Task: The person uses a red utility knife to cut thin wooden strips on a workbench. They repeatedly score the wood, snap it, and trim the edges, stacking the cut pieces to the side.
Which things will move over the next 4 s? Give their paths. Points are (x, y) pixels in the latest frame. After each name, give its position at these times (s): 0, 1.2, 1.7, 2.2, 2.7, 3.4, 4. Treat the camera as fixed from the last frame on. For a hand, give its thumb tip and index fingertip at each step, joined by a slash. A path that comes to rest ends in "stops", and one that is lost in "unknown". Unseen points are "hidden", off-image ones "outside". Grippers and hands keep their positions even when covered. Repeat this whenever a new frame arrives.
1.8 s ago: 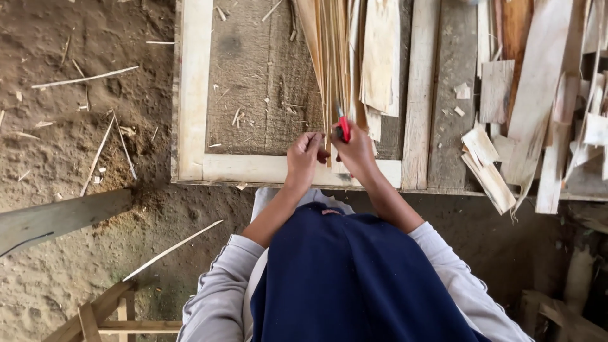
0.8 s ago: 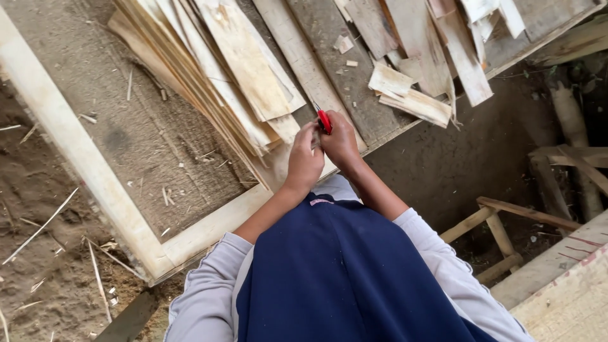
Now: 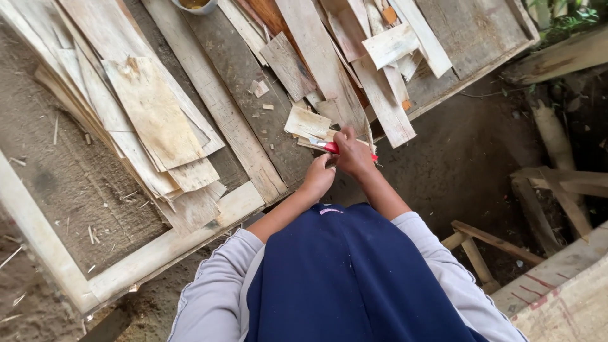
red utility knife: (333, 148) (69, 284) (13, 300) outside (2, 209) (25, 108) (32, 94)
short rectangular wooden slat: (337, 144) (29, 290) outside outside outside (0, 92) (0, 92)
left hand: (338, 167)/(335, 154) (60, 310)/(35, 295) outside outside outside outside (19, 22)/(41, 29)
right hand: (334, 160)/(338, 144) (49, 302)/(63, 293) outside/(9, 305) outside outside (13, 109)/(28, 99) (17, 91)/(29, 88)

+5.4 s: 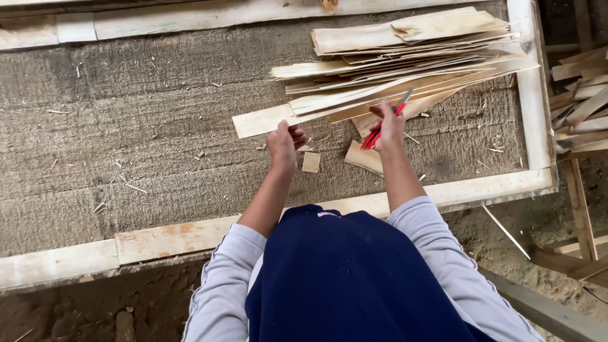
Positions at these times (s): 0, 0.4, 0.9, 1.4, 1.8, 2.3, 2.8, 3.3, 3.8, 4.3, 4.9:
red utility knife: (388, 120) (396, 114) (350, 155) (327, 160) (339, 143) (349, 140) (351, 142) (308, 133) (294, 107) (305, 134) (281, 135)
long wide pale veneer strip: (347, 105) (331, 99) (249, 129) (206, 156) (202, 159) (213, 153) (192, 156) (161, 166) (160, 163) (166, 164) (46, 163)
cracked veneer strip: hidden hidden hidden (365, 134) (365, 134) (365, 134) (365, 134) (354, 135) (337, 115) (348, 134) (329, 136)
left hand: (283, 122)/(297, 127) (262, 119)/(278, 122) (195, 157)/(196, 154) (204, 173)/(203, 171) (205, 175)/(206, 174) (212, 174)/(213, 172) (187, 176)/(186, 172) (210, 181)/(190, 173) (222, 168)/(216, 158) (259, 160)/(262, 152) (185, 140)/(173, 126)
right hand: (385, 102)/(389, 111) (390, 94)/(393, 105) (337, 140)/(344, 147) (312, 162)/(315, 160) (330, 150)/(330, 143) (342, 133)/(346, 128) (333, 136)/(339, 132) (310, 144)/(305, 121) (297, 109)/(292, 92) (309, 139)/(298, 125) (291, 141)/(275, 125)

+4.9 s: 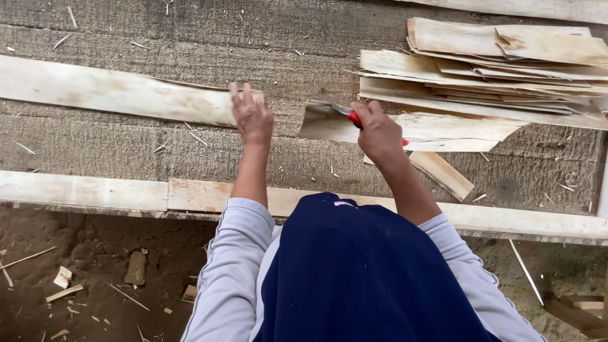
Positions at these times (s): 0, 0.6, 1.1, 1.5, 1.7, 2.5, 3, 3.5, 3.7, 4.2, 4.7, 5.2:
red utility knife: (356, 119) (356, 146) (415, 158) (444, 158) (450, 155) (441, 152) (416, 144) (374, 139) (375, 132) (372, 135) (368, 139) (366, 147)
short rectangular wooden slat: (441, 173) (441, 173) (441, 173) (433, 172) (445, 173) (426, 167) (448, 176) (443, 158) stops
cracked veneer strip: (410, 130) (349, 136) (349, 135) (350, 133) (351, 133) (323, 139) (316, 139) (314, 141) stops
left hand: (258, 102)/(250, 85) (266, 121)/(267, 109) (332, 135)/(338, 112) (337, 129)/(336, 122) (334, 127)/(335, 122) (305, 156)/(309, 129) (305, 155)/(305, 123) (312, 155)/(308, 126) (312, 157)/(308, 124) (314, 155)/(307, 123) (310, 153)/(309, 122) (323, 159)/(326, 131)
right hand: (365, 127)/(354, 106) (360, 155)/(355, 146) (419, 168)/(420, 162) (439, 173)/(450, 159) (442, 167)/(447, 159) (436, 165)/(436, 157) (420, 148)/(420, 130) (380, 148)/(373, 133) (384, 143)/(374, 126) (382, 146)/(372, 121) (378, 150)/(371, 127) (376, 161)/(370, 132)

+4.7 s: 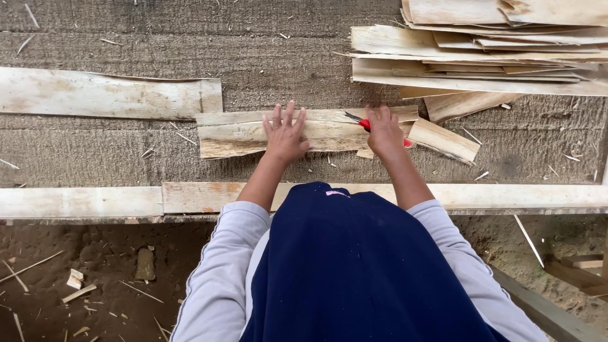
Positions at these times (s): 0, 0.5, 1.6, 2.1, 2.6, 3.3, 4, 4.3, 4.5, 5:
red utility knife: (367, 124) (365, 133) (372, 133) (386, 135) (405, 152) (525, 127) (496, 151) (471, 163) (454, 163) (437, 163)
cracked veneer strip: (308, 131) (308, 131) (308, 132) (299, 116) (385, 138) (486, 168) stops
medium veneer strip with a ragged edge: (477, 84) (477, 84) (477, 84) (477, 84) (477, 84) (477, 84) (459, 110) (434, 121) (406, 121) (347, 134)
left hand: (307, 145)/(304, 112) (321, 150)/(322, 120) (317, 143)/(314, 111) (309, 115)/(314, 104) (381, 142)/(386, 131) (467, 137)/(468, 133) (438, 128)/(436, 125) (409, 135)/(411, 135) (385, 138)/(384, 131) (326, 135)/(331, 122)
right hand: (378, 136)/(369, 112) (376, 147)/(369, 118) (377, 141)/(369, 121) (381, 133)/(384, 133) (404, 149)/(408, 137) (517, 108)/(522, 109) (494, 133)/(497, 138) (467, 146)/(470, 151) (449, 147)/(456, 148) (449, 140)/(448, 149)

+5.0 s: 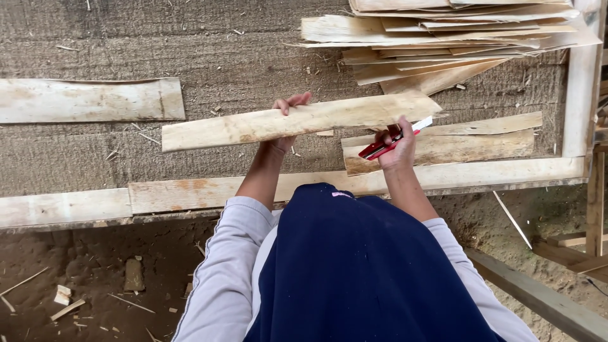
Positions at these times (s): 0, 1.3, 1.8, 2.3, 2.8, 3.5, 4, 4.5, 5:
red utility knife: (392, 141) (392, 134) (387, 117) (424, 101) (326, 101) (311, 122) (322, 124) stops
short rectangular wooden slat: hidden hidden (377, 120) (400, 103) (286, 113) (265, 115) (262, 113) (253, 113) (253, 112)
medium veneer strip with a ragged edge: (302, 120) (312, 109) (296, 104) (280, 108) (267, 109) (249, 112) stops
left hand: (279, 121)/(286, 108) (286, 125)/(290, 132) (274, 122)/(280, 121) (262, 133)/(265, 129) (248, 133)/(250, 132) (261, 135)/(254, 123) (273, 126)/(262, 100) (263, 128)/(252, 99) (264, 132)/(259, 99)
right hand: (400, 118)/(401, 126) (386, 117)/(391, 121) (379, 132)/(387, 115) (410, 103)/(415, 98) (314, 112)/(315, 102) (302, 132)/(307, 125) (313, 130)/(318, 125) stops

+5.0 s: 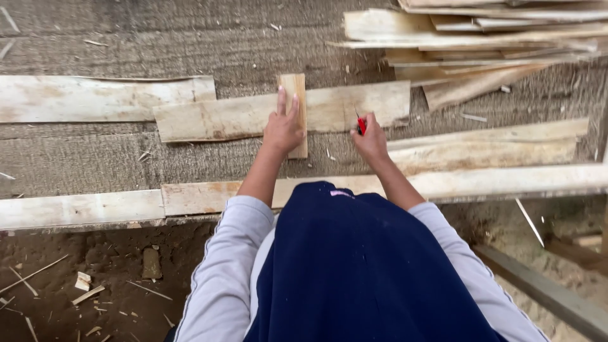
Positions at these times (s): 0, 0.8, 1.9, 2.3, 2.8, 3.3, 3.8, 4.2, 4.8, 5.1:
red utility knife: (361, 124) (379, 128) (306, 151) (309, 152) (319, 132) (308, 119) (309, 133) (309, 155) (308, 116) (309, 114)
left hand: (301, 135)/(297, 100) (294, 133)/(297, 99) (293, 135)/(292, 98) (293, 137)/(291, 98) (292, 140)/(292, 100) (292, 138)/(291, 99) (286, 135)/(289, 98) stops
right hand: (350, 133)/(358, 125) (366, 129)/(374, 119) (303, 157)/(303, 139) (305, 158)/(304, 139) (304, 124)/(315, 124) (291, 108)/(305, 109) (293, 121)/(308, 120) (296, 154)/(309, 153) (294, 108)/(307, 108) (295, 105)/(308, 105)

